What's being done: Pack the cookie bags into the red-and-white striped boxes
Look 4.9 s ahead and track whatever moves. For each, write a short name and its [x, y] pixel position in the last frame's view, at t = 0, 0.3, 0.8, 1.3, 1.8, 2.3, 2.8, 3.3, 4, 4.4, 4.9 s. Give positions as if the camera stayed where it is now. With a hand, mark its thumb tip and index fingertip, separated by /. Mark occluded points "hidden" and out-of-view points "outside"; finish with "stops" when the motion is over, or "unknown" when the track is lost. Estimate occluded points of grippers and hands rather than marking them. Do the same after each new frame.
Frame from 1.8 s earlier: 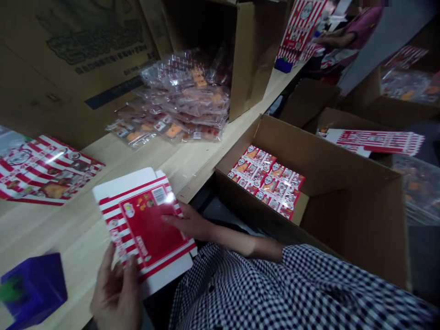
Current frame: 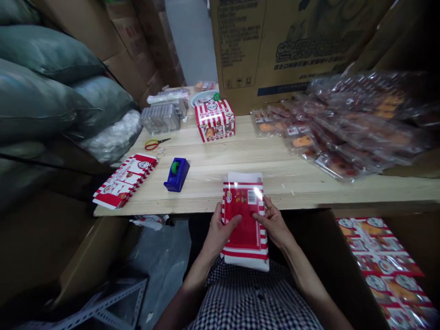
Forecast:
red-and-white striped box: [245, 220] [240, 230] [239, 235] [240, 238] [236, 242] [235, 234] [238, 241] [242, 238] [243, 240] [243, 246] [245, 243]
left hand: [239, 215]/[233, 203] [227, 210]/[224, 199] [219, 214]/[215, 199] [219, 214]/[219, 208] [216, 206]/[219, 201] [214, 205]/[217, 201] [219, 211]/[220, 213] [225, 207]/[227, 202] [226, 210]/[230, 201] [227, 216]/[233, 210] [231, 210]/[236, 204]
right hand: [253, 214]/[255, 194] [248, 223]/[249, 204] [254, 215]/[255, 194] [251, 208]/[247, 200] [251, 205]/[248, 199] [244, 197]/[242, 194] [247, 207]/[248, 206] [249, 203]/[246, 195] [249, 205]/[244, 199] [255, 212]/[250, 210] [248, 209]/[242, 203]

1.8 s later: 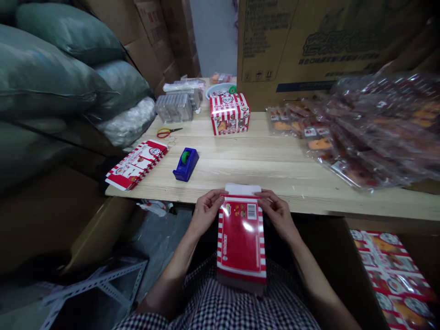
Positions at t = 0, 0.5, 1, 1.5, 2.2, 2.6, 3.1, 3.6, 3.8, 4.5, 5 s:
red-and-white striped box: [241, 237] [241, 228] [243, 236] [247, 234] [248, 236] [248, 242] [249, 239] [249, 240] [250, 241] [253, 241] [256, 243]
left hand: [225, 198]/[228, 194] [223, 197]/[225, 194] [226, 204]/[227, 207] [232, 201]/[234, 196] [233, 204]/[238, 195] [234, 210]/[240, 205] [238, 205]/[243, 200] [239, 206]/[243, 202] [239, 208]/[246, 206] [245, 208]/[251, 206] [247, 218]/[258, 209]
right hand: [260, 201]/[257, 196] [253, 193]/[252, 190] [255, 204]/[256, 203] [258, 200]/[255, 192] [258, 202]/[253, 196] [263, 210]/[259, 208] [256, 206]/[250, 199] [255, 206]/[251, 202] [265, 207]/[257, 205] [264, 211]/[258, 206] [271, 214]/[261, 210]

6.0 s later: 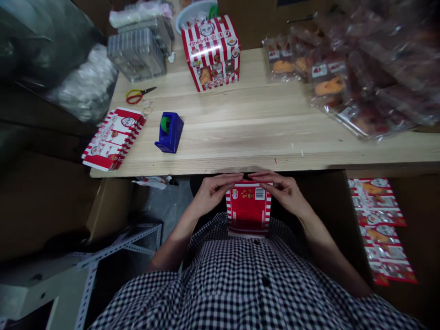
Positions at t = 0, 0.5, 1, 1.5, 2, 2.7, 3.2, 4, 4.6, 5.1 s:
red-and-white striped box: [248, 206] [243, 194] [243, 204] [240, 200] [226, 202] [233, 188] [230, 192] [221, 158] [223, 146] [230, 138]
left hand: [234, 185]/[245, 178] [218, 198]/[238, 193] [220, 204]/[240, 201] [219, 202]/[237, 196] [214, 161]/[220, 158] [155, 135]/[157, 135] [154, 135]/[157, 140] [212, 162]/[216, 167] [216, 153]/[221, 159] [219, 145]/[224, 155]
right hand: [264, 184]/[256, 179] [253, 188]/[244, 174] [257, 197]/[252, 188] [253, 197]/[246, 184] [239, 166]/[232, 159] [242, 155]/[240, 148] [244, 166]/[242, 157] [242, 170]/[227, 162] [242, 160]/[228, 151] [239, 161]/[222, 153]

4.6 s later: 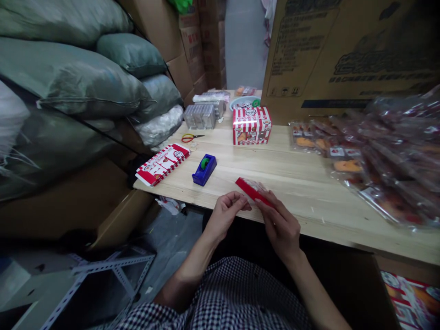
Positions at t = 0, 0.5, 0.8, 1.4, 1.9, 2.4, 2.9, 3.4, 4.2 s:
red-and-white striped box: [254, 195] [261, 192] [263, 191] [252, 222] [253, 210] [250, 193] [254, 190] [253, 180] [256, 209]
clear plastic cookie bag: [345, 162] [345, 162] [345, 162] [345, 162] [345, 162] [342, 156] [314, 149] [242, 199] [207, 209]
left hand: [247, 199]/[249, 204] [251, 194]/[252, 202] [253, 193]/[251, 193] [257, 194]/[260, 190] [249, 202]/[252, 200] [238, 184]/[236, 174] [245, 181]/[245, 172] [228, 200]/[230, 193] [198, 206]/[196, 199]
right hand: [266, 210]/[258, 201] [264, 210]/[255, 201] [265, 210]/[255, 200] [277, 193]/[275, 182] [279, 190]/[276, 191] [321, 164]/[331, 155] [340, 158]/[331, 155] [280, 185]/[271, 169] [256, 229]/[241, 198]

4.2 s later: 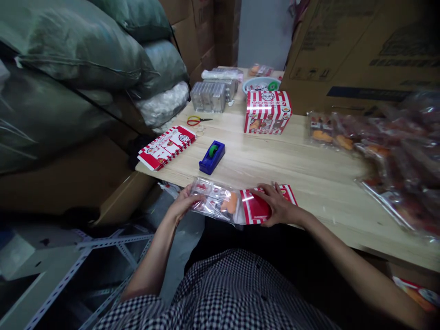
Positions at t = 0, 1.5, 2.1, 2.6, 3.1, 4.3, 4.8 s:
red-and-white striped box: [267, 204] [268, 206] [269, 204] [267, 208] [287, 192] [285, 189] [281, 188]
clear plastic cookie bag: [217, 201] [229, 207] [234, 201] [262, 196] [308, 189] [317, 183] [314, 180]
left hand: [206, 196]/[203, 188] [224, 198]/[220, 188] [223, 193]/[220, 186] [243, 191]/[250, 187] [277, 195]/[280, 183] [271, 174]/[273, 175] [266, 170]/[272, 168]
right hand: [264, 223]/[251, 191] [257, 222]/[253, 191] [255, 218]/[255, 189] [249, 217]/[254, 186] [290, 200]/[329, 178] [304, 187]/[303, 188] [302, 185]/[302, 185]

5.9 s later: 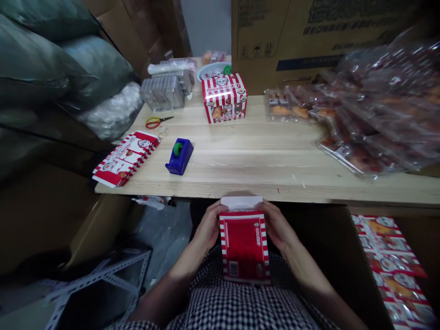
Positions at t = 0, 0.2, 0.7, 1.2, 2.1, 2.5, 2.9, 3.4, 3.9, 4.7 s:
left hand: [230, 211]/[235, 201] [231, 214]/[236, 205] [230, 219]/[237, 213] [234, 216]/[240, 215] [234, 220]/[241, 215] [235, 215]/[239, 214] [232, 222]/[241, 219] [233, 224]/[239, 218] [234, 222]/[239, 219] [241, 225]/[247, 219]
right hand: [260, 208]/[256, 204] [257, 213]/[252, 208] [261, 218]/[250, 213] [257, 218]/[249, 217] [251, 220]/[245, 217] [248, 216]/[245, 215] [253, 220]/[246, 218] [259, 221]/[249, 216] [253, 216]/[249, 217] [267, 227]/[259, 222]

